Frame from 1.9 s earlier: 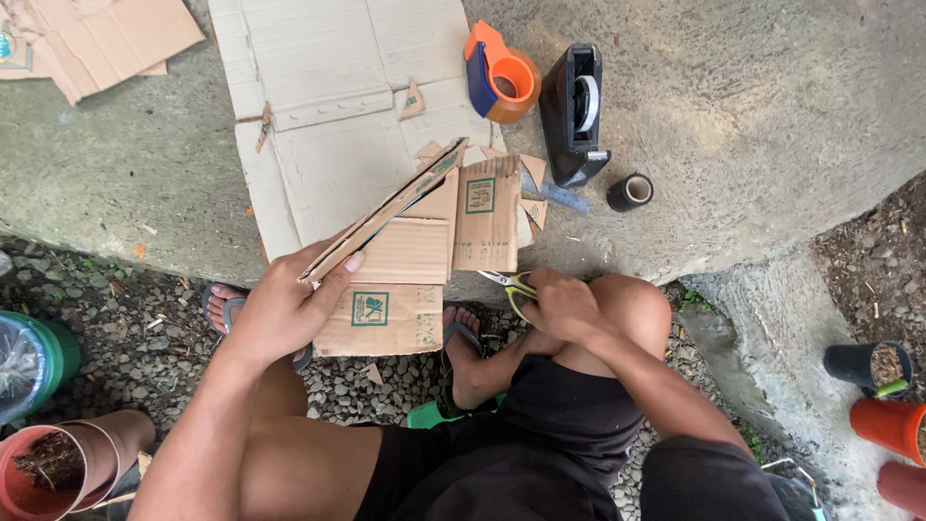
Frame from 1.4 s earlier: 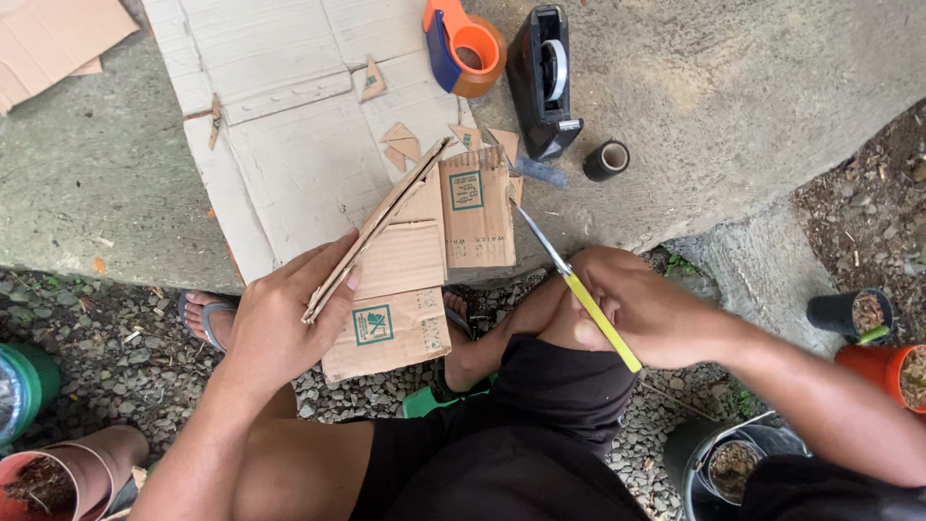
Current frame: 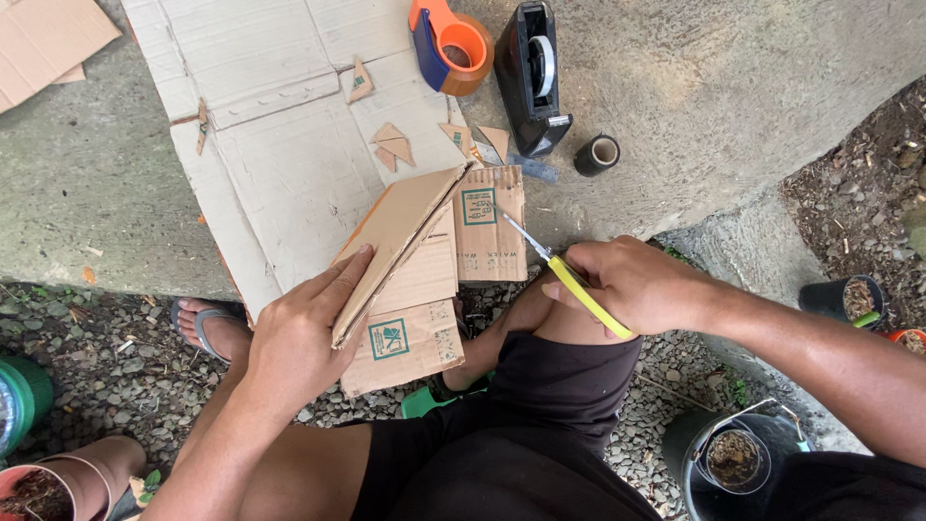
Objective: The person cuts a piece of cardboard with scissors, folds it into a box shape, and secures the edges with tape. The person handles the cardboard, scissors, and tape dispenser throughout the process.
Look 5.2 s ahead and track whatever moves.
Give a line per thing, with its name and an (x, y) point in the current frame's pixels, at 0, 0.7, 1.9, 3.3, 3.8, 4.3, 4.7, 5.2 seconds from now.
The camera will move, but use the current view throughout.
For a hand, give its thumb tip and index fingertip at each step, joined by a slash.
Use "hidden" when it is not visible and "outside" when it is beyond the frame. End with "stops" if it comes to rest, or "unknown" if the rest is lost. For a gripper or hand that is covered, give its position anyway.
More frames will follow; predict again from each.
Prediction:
brown cardboard box: (415, 268) (418, 270) (419, 275) (353, 251) (370, 255) (361, 258) stops
yellow-handled scissors: (561, 268) (547, 261) (544, 250) (486, 215) (473, 214) stops
left hand: (365, 307)/(365, 247) (367, 314)/(370, 250) (369, 321)/(374, 252) (307, 276)/(308, 259) (323, 280)/(320, 238) (319, 277)/(315, 236) (326, 281)/(322, 238) (325, 286)/(323, 239)
right hand: (540, 291)/(572, 295) (527, 277)/(551, 297) (527, 257)/(560, 288) (483, 228)/(509, 219) (407, 267)/(408, 242) (400, 253)/(412, 196) (409, 262)/(388, 209) (402, 274)/(383, 220)

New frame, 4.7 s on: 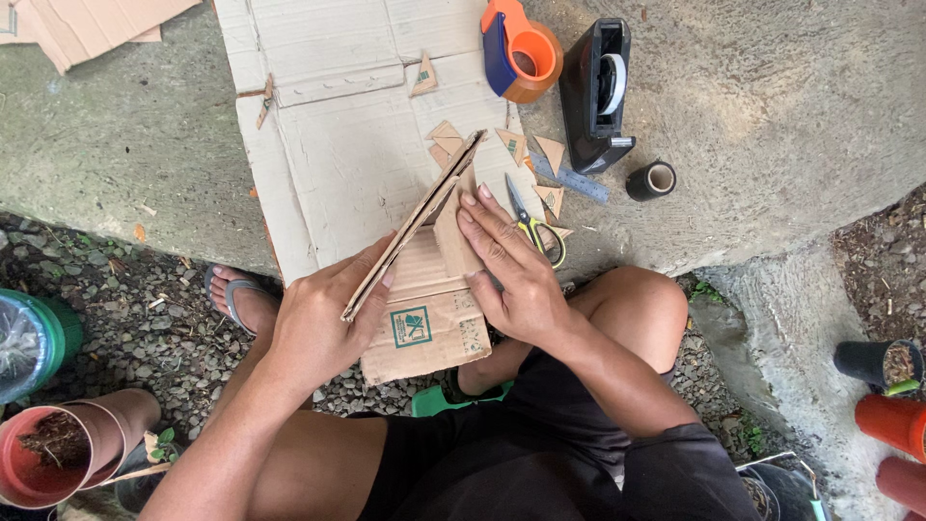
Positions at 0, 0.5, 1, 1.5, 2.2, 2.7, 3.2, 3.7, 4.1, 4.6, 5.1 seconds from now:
brown cardboard box: (427, 263) (424, 265) (411, 256) (399, 270) (411, 285) (406, 283) (429, 273) (425, 285) (430, 292) stops
yellow-handled scissors: (532, 226) (532, 226) (532, 226) hidden hidden hidden (521, 248) (553, 286) (502, 459) (456, 439) (461, 430)
left hand: (389, 277)/(390, 233) (387, 282)/(392, 235) (382, 274)/(380, 230) (326, 344)/(358, 246) (397, 243)/(377, 179) (384, 210)/(383, 194) (398, 212)/(396, 203) (409, 213)/(411, 204) (420, 216)/(412, 213) stops
right hand: (471, 268)/(462, 215) (461, 280)/(452, 223) (458, 275)/(438, 219) (448, 253)/(413, 234) (438, 259)/(419, 235) (448, 278)/(434, 245) (515, 264)/(537, 227) (563, 308)/(550, 294) (526, 485)/(530, 463) (471, 448)/(462, 437) (478, 443)/(477, 436)

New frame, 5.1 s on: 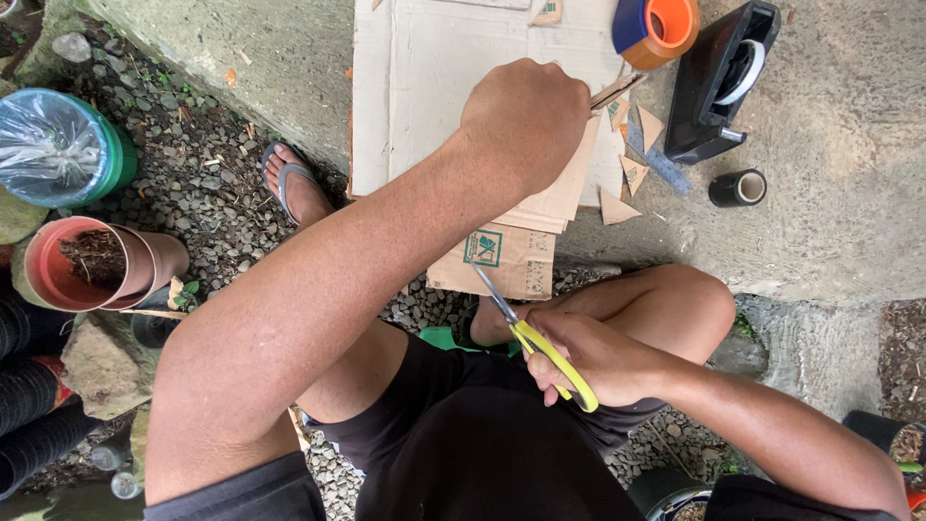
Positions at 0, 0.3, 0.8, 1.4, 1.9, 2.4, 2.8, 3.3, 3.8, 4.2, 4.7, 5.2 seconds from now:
brown cardboard box: (521, 210) (520, 211) (522, 212) (525, 220) (525, 220) (526, 220) (523, 216) (526, 219) (520, 213) (521, 203) (525, 194) (534, 173)
yellow-handled scissors: (528, 333) (528, 334) (518, 330) (507, 323) (498, 318) (491, 305) (491, 303) (491, 300) (470, 315) (565, 263) (554, 282) (554, 282)
left hand: (545, 125)/(539, 118) (545, 126)/(541, 117) (545, 129)/(541, 120) (546, 140)/(540, 132) (545, 138)/(537, 131) (551, 138)/(544, 132) (542, 131)/(537, 125) (547, 137)/(541, 131) (541, 130)/(535, 128) (539, 128)/(537, 121) (529, 119)/(535, 106) (536, 144)/(534, 104)
right hand: (526, 359)/(520, 356) (515, 353)/(518, 359) (514, 340)/(515, 362) (502, 326)/(489, 347) (486, 327)/(479, 335) (483, 312)/(475, 320) (491, 307)/(484, 328) (504, 302)/(478, 317) (466, 336)/(477, 329) (566, 262)/(581, 239) (519, 307)/(573, 248) (542, 215)/(570, 182)

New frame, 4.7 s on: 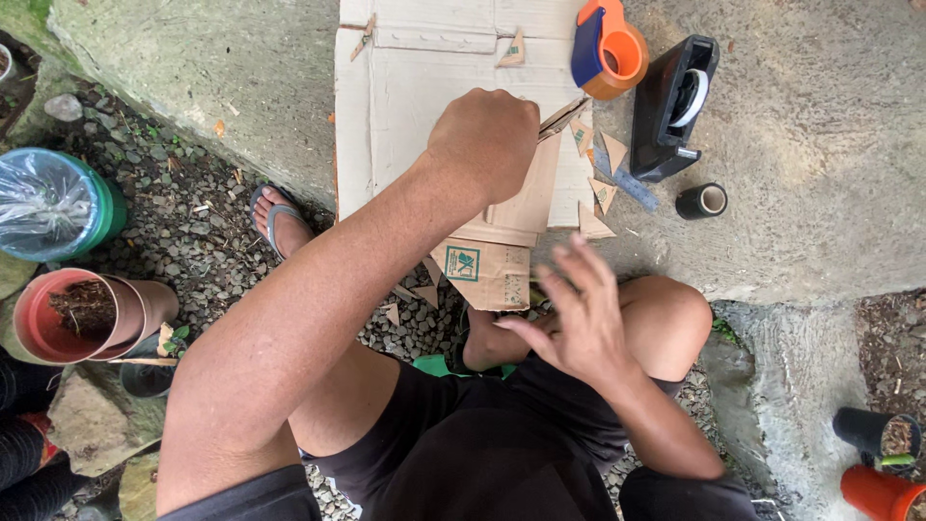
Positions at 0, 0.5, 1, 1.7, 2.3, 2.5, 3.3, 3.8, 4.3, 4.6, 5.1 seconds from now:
brown cardboard box: (499, 217) (505, 197) (513, 194) (516, 174) (486, 153) (490, 154) (488, 165) (485, 161) (488, 176) (485, 171) (482, 164)
left hand: (497, 150)/(502, 138) (505, 172)/(500, 137) (523, 153)/(499, 146) (495, 150)/(514, 127) (460, 187)/(458, 150) (465, 191)/(459, 149) (463, 190)/(459, 161) (462, 184)/(458, 156) (467, 193)/(459, 154) (458, 184)/(452, 161) (458, 193)/(449, 153)
right hand: (501, 323)/(544, 263) (515, 235)/(538, 204) (521, 217)/(527, 204) (505, 235)/(479, 200) (479, 223)/(488, 186) (500, 181)/(513, 143) (506, 148)/(526, 115) (493, 168)/(517, 115) (499, 177)/(523, 135) (488, 218)/(512, 134) (526, 224)/(514, 164)

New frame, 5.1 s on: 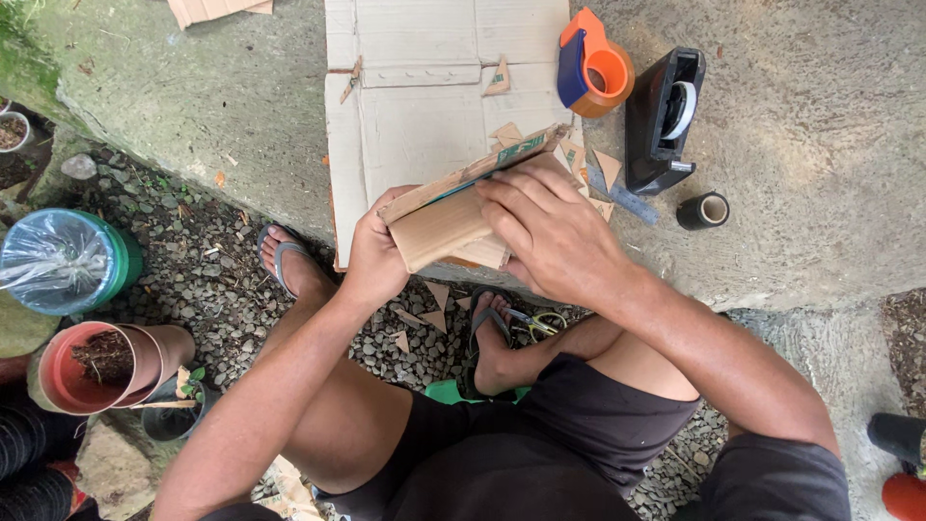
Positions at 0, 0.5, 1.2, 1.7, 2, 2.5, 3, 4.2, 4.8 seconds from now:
brown cardboard box: (463, 207) (471, 201) (455, 164) (455, 143) (454, 143) (455, 158) (426, 154) (478, 182) (492, 178)
yellow-handled scissors: (535, 323) (535, 323) (535, 323) (576, 326) (578, 330) (534, 352) (544, 362) (603, 255) (596, 238)
left hand: (444, 235)/(433, 197) (454, 312)/(436, 251) (458, 238)/(444, 174) (482, 207)/(445, 151) (480, 198)/(447, 137) (480, 207)/(447, 153) (437, 185)/(397, 134) (521, 260)/(486, 189) (523, 282)/(501, 201)
right hand: (511, 264)/(492, 209) (509, 263)/(491, 215) (523, 329)/(525, 321) (516, 327)/(521, 318) (521, 321)/(526, 311) (517, 322)/(520, 308) (505, 327)/(508, 310) (557, 245)/(574, 211) (563, 257)/(581, 244)

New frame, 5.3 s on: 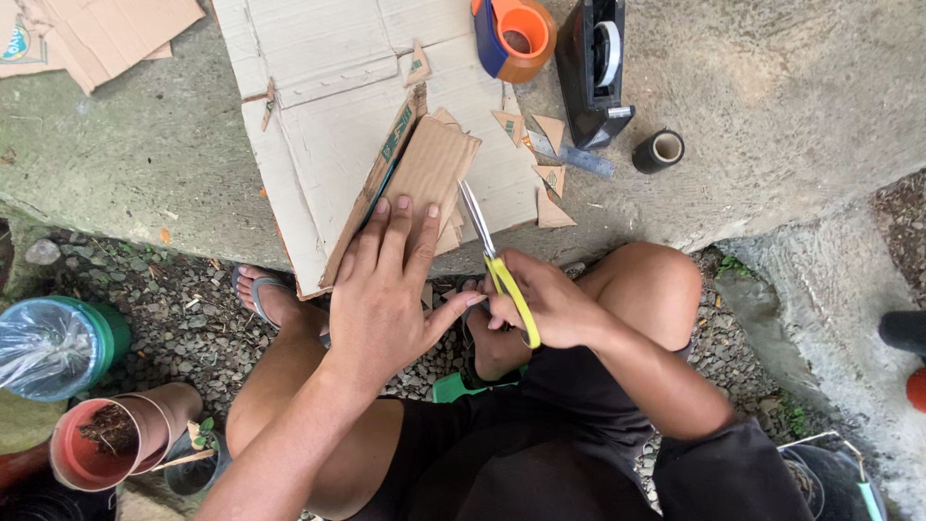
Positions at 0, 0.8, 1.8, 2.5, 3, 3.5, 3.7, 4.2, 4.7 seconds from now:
yellow-handled scissors: (495, 263) (473, 239) (470, 237) (465, 222) (465, 220) (461, 219) (469, 214) (469, 217) (546, 175)
left hand: (476, 295)/(428, 209) (483, 300)/(429, 213) (463, 288)/(427, 210) (454, 288)/(424, 209) (420, 275)/(406, 214) (420, 279)/(411, 217) (420, 282)/(411, 219) (414, 280)/(408, 220) (406, 300)/(402, 237)
right hand: (489, 300)/(493, 287) (451, 276)/(486, 267) (449, 253)/(489, 271) (443, 233)/(485, 259) (447, 223)/(469, 264) (439, 219)/(462, 264) (449, 207)/(468, 259) (455, 199)/(465, 255) (504, 201)/(515, 206)

